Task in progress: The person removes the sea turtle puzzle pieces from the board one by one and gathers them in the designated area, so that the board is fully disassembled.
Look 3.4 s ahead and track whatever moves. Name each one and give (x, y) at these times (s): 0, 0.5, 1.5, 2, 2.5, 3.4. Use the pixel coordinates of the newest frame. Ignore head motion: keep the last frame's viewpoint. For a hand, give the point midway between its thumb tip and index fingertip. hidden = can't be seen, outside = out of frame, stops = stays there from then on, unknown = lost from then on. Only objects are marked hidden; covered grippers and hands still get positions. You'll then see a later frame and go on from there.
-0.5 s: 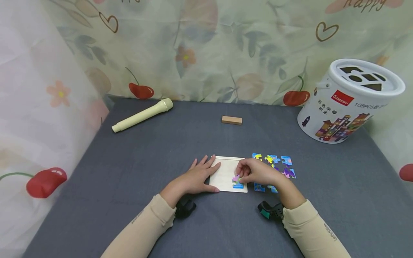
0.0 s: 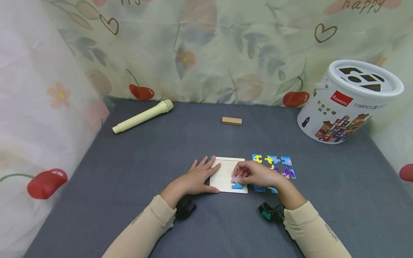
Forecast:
pink and blue puzzle piece: (237, 183) (246, 184) (280, 183) (292, 186) (295, 188) (294, 188)
right hand: (234, 177) (243, 177) (276, 175) (289, 177) (294, 180) (291, 183)

